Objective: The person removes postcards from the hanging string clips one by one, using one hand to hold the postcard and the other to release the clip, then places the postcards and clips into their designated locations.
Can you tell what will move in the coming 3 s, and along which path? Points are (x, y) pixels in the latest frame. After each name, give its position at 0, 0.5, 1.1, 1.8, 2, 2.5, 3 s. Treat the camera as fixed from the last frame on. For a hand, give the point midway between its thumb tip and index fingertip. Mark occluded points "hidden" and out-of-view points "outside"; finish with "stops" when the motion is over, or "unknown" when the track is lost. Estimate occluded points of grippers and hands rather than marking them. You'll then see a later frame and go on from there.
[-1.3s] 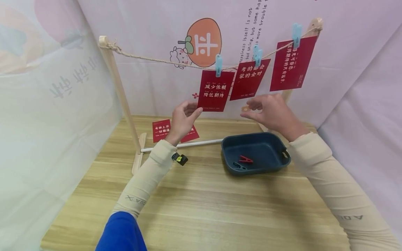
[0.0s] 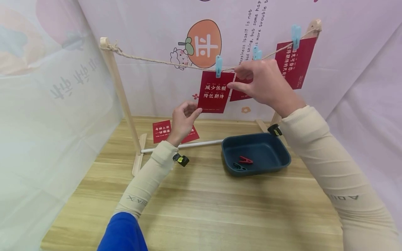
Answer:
right hand: (235, 79) (226, 61) (222, 58) (220, 61) (221, 60) (224, 53) (224, 52)

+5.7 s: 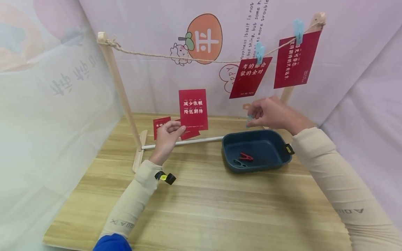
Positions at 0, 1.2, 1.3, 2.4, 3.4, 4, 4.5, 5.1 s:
red postcard with centered white text: (193, 110) (181, 128) (181, 130) (161, 145) (154, 162) stops
light blue clothespin: (250, 119) (249, 135) (250, 136) (254, 148) (260, 155) stops
left hand: (188, 125) (175, 144) (175, 145) (155, 163) (148, 175) (145, 179) (151, 176) (162, 165)
right hand: (253, 122) (252, 135) (253, 136) (257, 148) (258, 153) (257, 154) (256, 150) (254, 144)

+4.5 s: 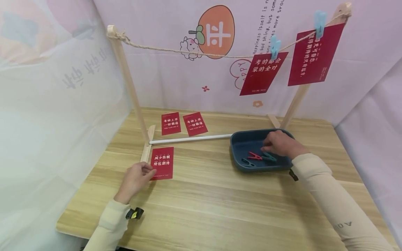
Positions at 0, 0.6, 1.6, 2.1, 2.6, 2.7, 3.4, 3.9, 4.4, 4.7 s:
left hand: (158, 171) (169, 161) (192, 136) (202, 122) (214, 112) (216, 111) (238, 98) (246, 93) stops
right hand: (266, 149) (264, 143) (269, 128) (274, 114) (278, 98) (279, 95) (286, 60) (288, 45) (284, 42) (280, 39)

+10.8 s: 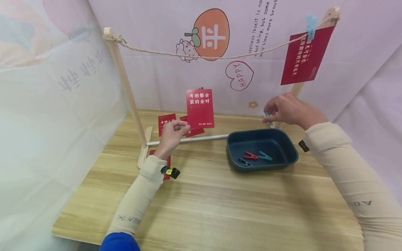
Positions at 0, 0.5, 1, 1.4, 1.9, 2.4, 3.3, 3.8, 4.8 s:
red postcard with TO BE NO.1 text: (200, 109) (194, 118) (191, 129) (186, 135) (184, 145) (185, 154) (186, 162) stops
light blue clothespin: (269, 119) (271, 125) (270, 129) (269, 134) (270, 139) (270, 143) (271, 148) stops
left hand: (194, 125) (188, 134) (184, 144) (180, 151) (179, 160) (178, 168) (180, 175) (176, 174) (186, 160)
right hand: (267, 119) (268, 125) (269, 130) (266, 134) (268, 139) (269, 142) (269, 147) (268, 145) (261, 136)

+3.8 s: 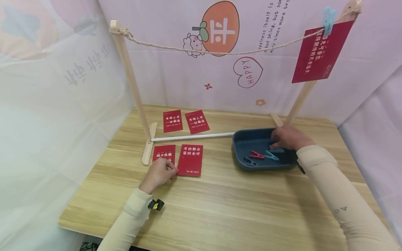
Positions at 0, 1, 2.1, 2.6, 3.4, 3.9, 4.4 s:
left hand: (181, 172) (191, 158) (200, 143) (206, 139) (219, 125) (227, 119) (234, 114)
right hand: (276, 145) (269, 136) (268, 126) (269, 122) (274, 116) (281, 104) (296, 90)

